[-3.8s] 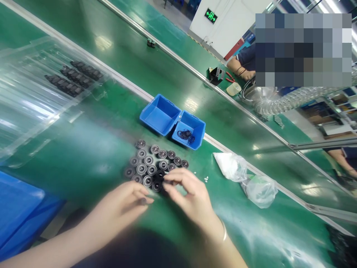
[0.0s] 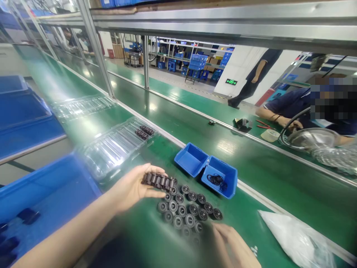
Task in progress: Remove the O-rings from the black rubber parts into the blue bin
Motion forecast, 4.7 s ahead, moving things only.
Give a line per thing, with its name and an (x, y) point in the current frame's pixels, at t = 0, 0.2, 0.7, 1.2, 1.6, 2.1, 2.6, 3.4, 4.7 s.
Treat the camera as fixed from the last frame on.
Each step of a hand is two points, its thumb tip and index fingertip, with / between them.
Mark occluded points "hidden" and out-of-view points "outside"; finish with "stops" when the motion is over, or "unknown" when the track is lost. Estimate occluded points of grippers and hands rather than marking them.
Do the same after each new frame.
bunch of small dark ribbed inserts: (157, 181) (168, 198) (174, 193) (171, 190) (172, 192) (174, 204) (193, 251) (184, 251) (158, 232)
left hand: (151, 164)/(164, 172) (163, 182)/(173, 183) (170, 185)/(184, 195) (168, 188)/(182, 198) (170, 189)/(182, 195) (169, 191)/(181, 202) (187, 260)/(200, 227) (187, 260)/(192, 232) (156, 239)/(173, 225)

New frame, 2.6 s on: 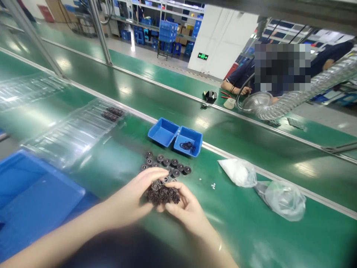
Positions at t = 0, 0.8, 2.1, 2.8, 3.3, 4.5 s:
bunch of small dark ribbed inserts: (163, 194) (157, 197) (134, 190) (134, 184) (136, 180) (157, 196)
left hand: (157, 200)/(167, 177) (157, 201)/(163, 184) (130, 195)/(149, 185) (132, 182)/(144, 180) (134, 177)/(142, 174) (154, 193)/(160, 191)
right hand: (168, 206)/(166, 185) (159, 211)/(157, 189) (151, 163)/(147, 162) (148, 159)/(145, 155) (148, 169)/(146, 155) (175, 185)/(171, 176)

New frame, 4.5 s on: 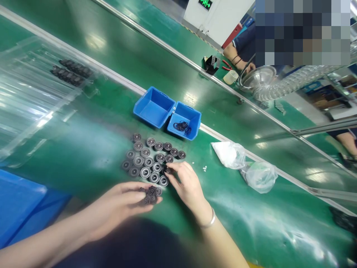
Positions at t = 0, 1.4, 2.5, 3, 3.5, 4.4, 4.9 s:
bunch of small dark ribbed inserts: (150, 195) (137, 192) (120, 190) (118, 188) (115, 188) (98, 179) (95, 181)
left hand: (146, 192)/(152, 186) (134, 189)/(140, 184) (122, 186)/(132, 182) (120, 183)/(129, 179) (116, 182)/(123, 179) (104, 178)/(110, 172) (97, 182)/(108, 168)
right hand: (169, 174)/(166, 165) (158, 171)/(153, 162) (149, 165)/(143, 158) (147, 164)/(140, 155) (124, 195)/(120, 177) (137, 163)/(126, 155) (104, 192)/(97, 173)

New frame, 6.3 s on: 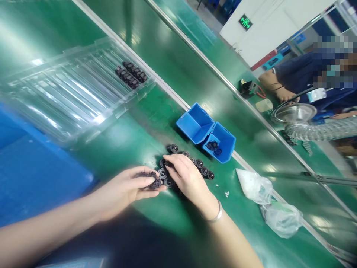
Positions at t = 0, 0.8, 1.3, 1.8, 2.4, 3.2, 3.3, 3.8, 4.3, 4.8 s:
bunch of small dark ribbed inserts: (150, 180) (151, 178) (167, 202) (177, 213) (177, 216) (171, 210) (170, 209) (172, 205) (168, 199) (164, 198)
left hand: (154, 177)/(156, 174) (153, 175)/(157, 173) (172, 198)/(178, 198) (186, 225)/(184, 215) (187, 231)/(184, 222) (184, 219)/(178, 214) (182, 219)/(177, 213) (180, 212)/(181, 207) (178, 208)/(178, 204) (173, 209)/(172, 202)
right hand: (169, 168)/(163, 158) (169, 180)/(168, 160) (176, 203)/(175, 193) (201, 207)/(199, 196) (202, 212)/(199, 196) (197, 204)/(196, 200) (193, 202)/(190, 196) (185, 220)/(193, 193) (191, 200)/(191, 196) (184, 193)/(177, 184)

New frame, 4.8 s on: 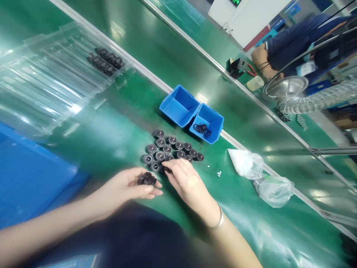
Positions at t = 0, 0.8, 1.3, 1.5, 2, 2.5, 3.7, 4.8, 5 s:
bunch of small dark ribbed inserts: (147, 179) (146, 182) (140, 174) (136, 169) (136, 170) (136, 170) (132, 163) (98, 129) (83, 79)
left hand: (156, 187)/(157, 182) (153, 194)/(149, 187) (144, 178)/(147, 176) (141, 173)/(143, 173) (140, 171)/(142, 166) (139, 173)/(141, 168) (136, 162)/(137, 165) (106, 132)/(113, 127) (88, 82)/(91, 79)
right hand: (169, 174)/(161, 166) (151, 189)/(151, 176) (162, 167)/(158, 163) (157, 170)/(150, 163) (156, 169)/(151, 161) (155, 169)/(149, 161) (152, 161)/(145, 157) unknown

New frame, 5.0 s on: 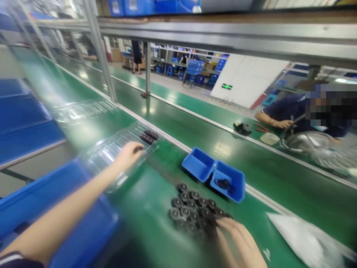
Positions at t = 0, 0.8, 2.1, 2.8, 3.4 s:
cluster of black round rubber parts: (196, 213) (192, 217) (195, 230) outside hidden
left hand: (142, 152)/(143, 149) (178, 237)/(201, 196) (193, 249)/(213, 221) outside unknown
right hand: (218, 234)/(216, 221) (196, 256)/(209, 203) (190, 263)/(212, 219) outside unknown

